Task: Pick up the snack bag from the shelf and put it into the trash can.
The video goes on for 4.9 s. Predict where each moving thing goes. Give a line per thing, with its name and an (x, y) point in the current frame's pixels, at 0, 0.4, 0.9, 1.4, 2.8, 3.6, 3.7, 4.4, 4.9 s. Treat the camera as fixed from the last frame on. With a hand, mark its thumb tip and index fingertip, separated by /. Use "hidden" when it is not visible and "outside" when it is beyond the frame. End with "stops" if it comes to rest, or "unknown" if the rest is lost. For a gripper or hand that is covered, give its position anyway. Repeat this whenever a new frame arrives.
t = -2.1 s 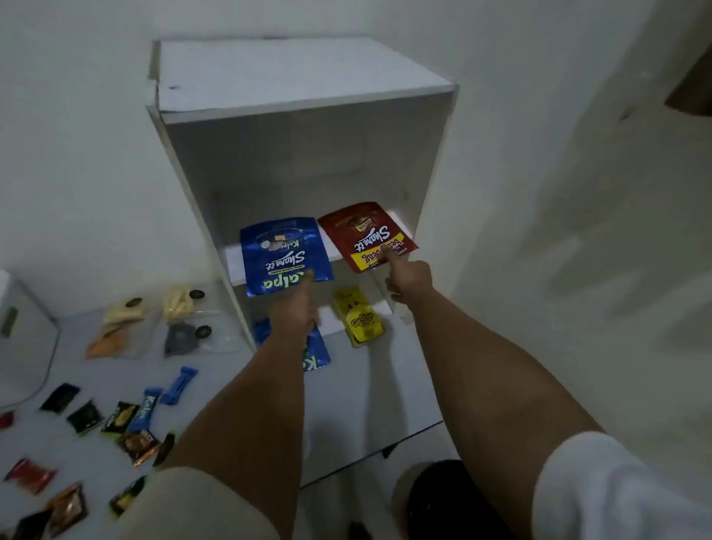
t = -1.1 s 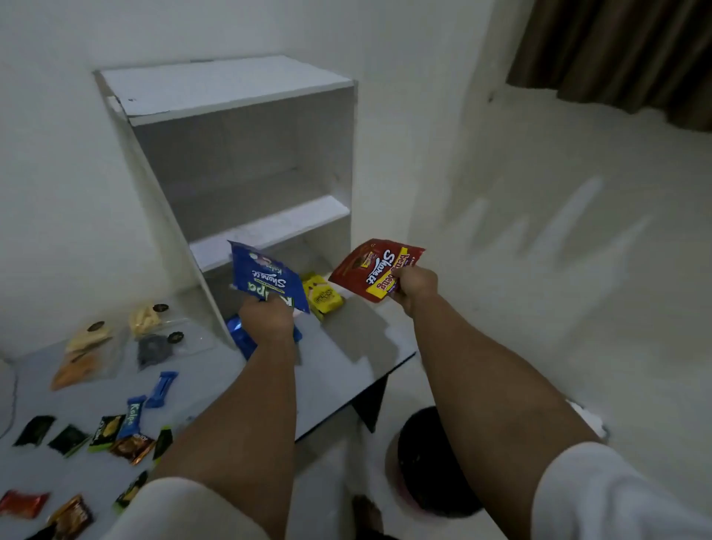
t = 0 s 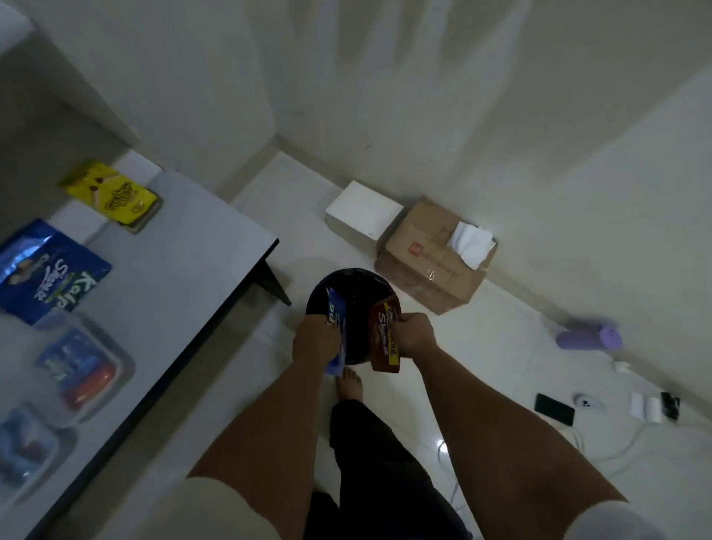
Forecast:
red snack pouch: (385, 334) (373, 329) (358, 322) hidden hidden hidden hidden hidden hidden
blue Kalpa snack pouch: (47, 271) (47, 271) (47, 271) (47, 271) (60, 277) (87, 237) (104, 240) (306, 284) (362, 311)
yellow snack box: (112, 195) (112, 195) (112, 195) (112, 195) (99, 188) (115, 212) (142, 220) (359, 287) (385, 306)
left hand: (328, 328)/(327, 342) (350, 298)/(349, 304) (273, 274)/(267, 280) (68, 301)/(69, 306) (27, 297)/(13, 316) (26, 267)/(43, 257) (49, 270)/(64, 258) (280, 296)/(290, 296) (362, 297)/(365, 310)
right hand: (394, 328)/(391, 337) (389, 293)/(391, 301) (329, 270)/(337, 280) (173, 252)/(193, 254) (79, 207)/(128, 183) (126, 222)/(133, 215) (155, 232)/(160, 224) (367, 297)/(373, 296) (394, 306)/(404, 312)

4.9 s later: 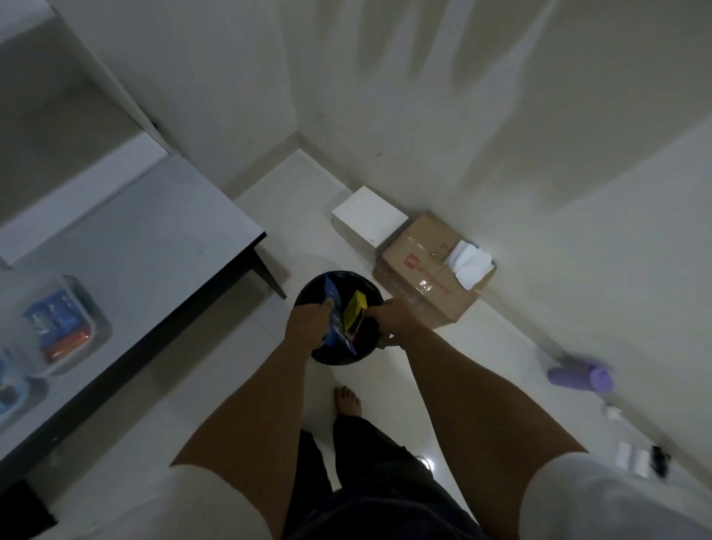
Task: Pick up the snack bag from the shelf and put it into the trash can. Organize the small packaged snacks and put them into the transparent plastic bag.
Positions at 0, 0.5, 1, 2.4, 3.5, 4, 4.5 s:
yellow snack box: (355, 313) (330, 320) hidden hidden hidden hidden hidden
left hand: (330, 301)/(332, 314) (268, 324)/(275, 344) (5, 435)/(15, 480) outside outside outside outside
right hand: (362, 315)/(373, 322) (333, 310)/(342, 304) (156, 349)/(165, 347) outside outside outside outside

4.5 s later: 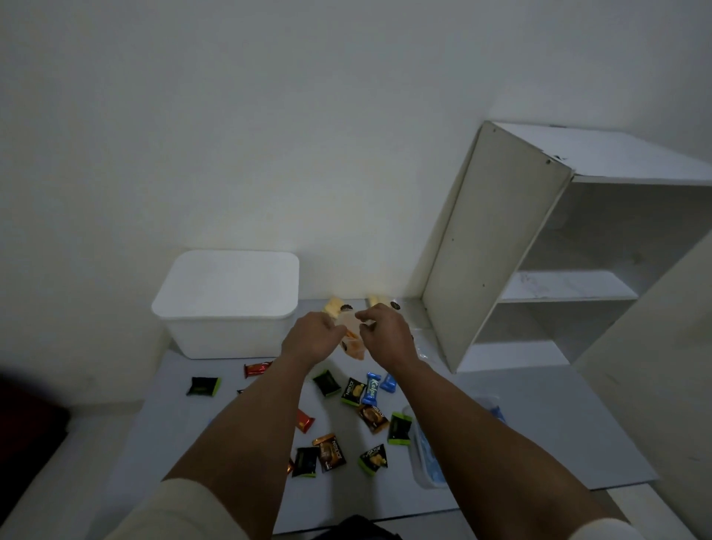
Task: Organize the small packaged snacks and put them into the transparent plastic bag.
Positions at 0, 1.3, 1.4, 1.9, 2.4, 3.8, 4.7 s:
clear bag of orange snacks: (352, 337) (351, 357) (350, 356) (349, 350) (352, 343) (340, 338) (405, 339)
left hand: (343, 329)/(334, 338) (347, 314)/(351, 328) (346, 315)/(350, 329) (348, 311)/(350, 321) (346, 307)/(349, 318) (326, 302)/(332, 312) (395, 299)/(401, 311)
right hand: (364, 325)/(357, 315) (358, 320)/(359, 323) (355, 318)/(358, 325) (361, 314)/(363, 318) (369, 311)/(374, 314) (366, 309)/(364, 310) (421, 306)/(420, 312)

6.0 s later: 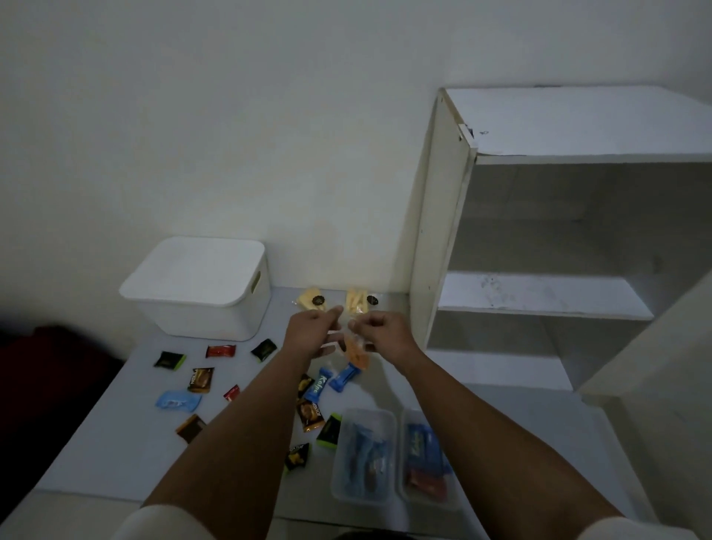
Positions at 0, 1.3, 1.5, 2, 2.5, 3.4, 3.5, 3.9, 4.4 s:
clear bag of orange snacks: (353, 346) (296, 340) (283, 331) (269, 329) (263, 316) (264, 318) (266, 313) (266, 328) (279, 308)
left hand: (339, 308)/(338, 322) (290, 317)/(294, 325) (285, 310)/(283, 315) (274, 303)/(273, 310) (268, 286)/(262, 294) (267, 294)/(269, 301) (267, 295)/(268, 301) (269, 309)/(274, 314) (273, 295)/(271, 296)
right hand: (352, 325)/(352, 329) (298, 326)/(298, 329) (293, 313)/(289, 317) (282, 309)/(278, 317) (277, 289)/(271, 297) (275, 308)/(276, 310) (277, 309)/(277, 313) (284, 318)/(281, 321) (301, 291)/(300, 299)

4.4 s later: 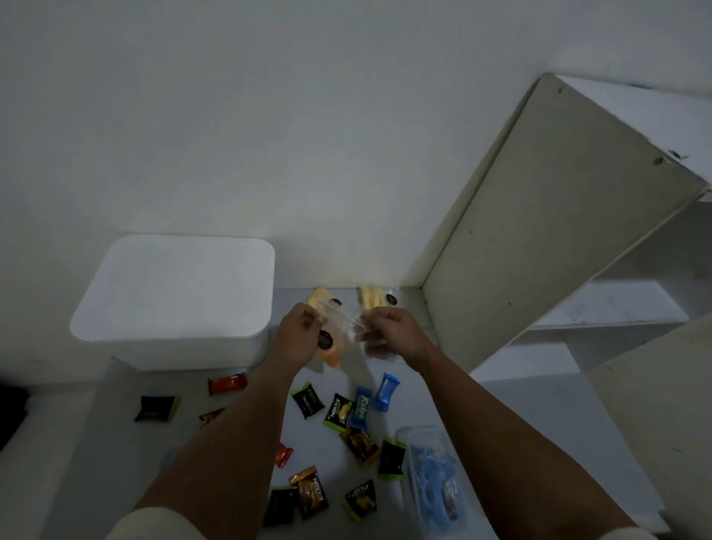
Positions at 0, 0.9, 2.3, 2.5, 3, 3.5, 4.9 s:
clear bag of orange snacks: (334, 336) (291, 268) (289, 288) stops
clear bag of pale yellow snacks: (323, 297) (323, 297) (338, 346) (333, 347) (344, 366) (346, 365) (342, 372)
left hand: (320, 319)/(320, 321) (298, 286)/(285, 281) (341, 357)/(339, 364) (330, 355)/(334, 368) (319, 356)/(312, 370) (334, 352)/(324, 363) (333, 346)/(342, 349)
right hand: (364, 315)/(359, 323) (309, 279)/(302, 279) (352, 348)/(352, 347) (334, 331)/(336, 345) (362, 352)/(360, 353) (364, 354)/(351, 350) (366, 334)/(370, 329)

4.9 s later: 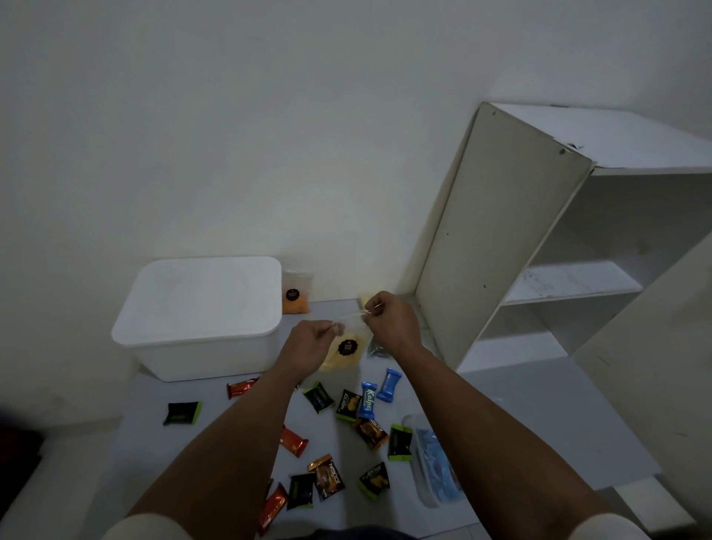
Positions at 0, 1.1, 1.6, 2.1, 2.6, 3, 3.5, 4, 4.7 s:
clear bag of pale yellow snacks: (346, 346) (348, 362) (349, 368) (347, 366) (340, 368) (338, 363) (337, 361) (336, 357) (343, 353)
left hand: (337, 328)/(344, 332) (335, 322)/(341, 337) (339, 327)/(341, 339) (335, 326)/(336, 339) (331, 332)/(336, 342) (332, 327)/(333, 334) (341, 322)/(345, 331) (334, 315)/(339, 328) (326, 311)/(335, 323)
right hand: (364, 317)/(366, 312) (351, 327)/(351, 327) (353, 330)/(352, 332) (351, 332)/(353, 336) (354, 335)/(354, 339) (352, 331)/(355, 335) (351, 328)/(351, 332) (357, 324)/(361, 330) (370, 317)/(371, 323)

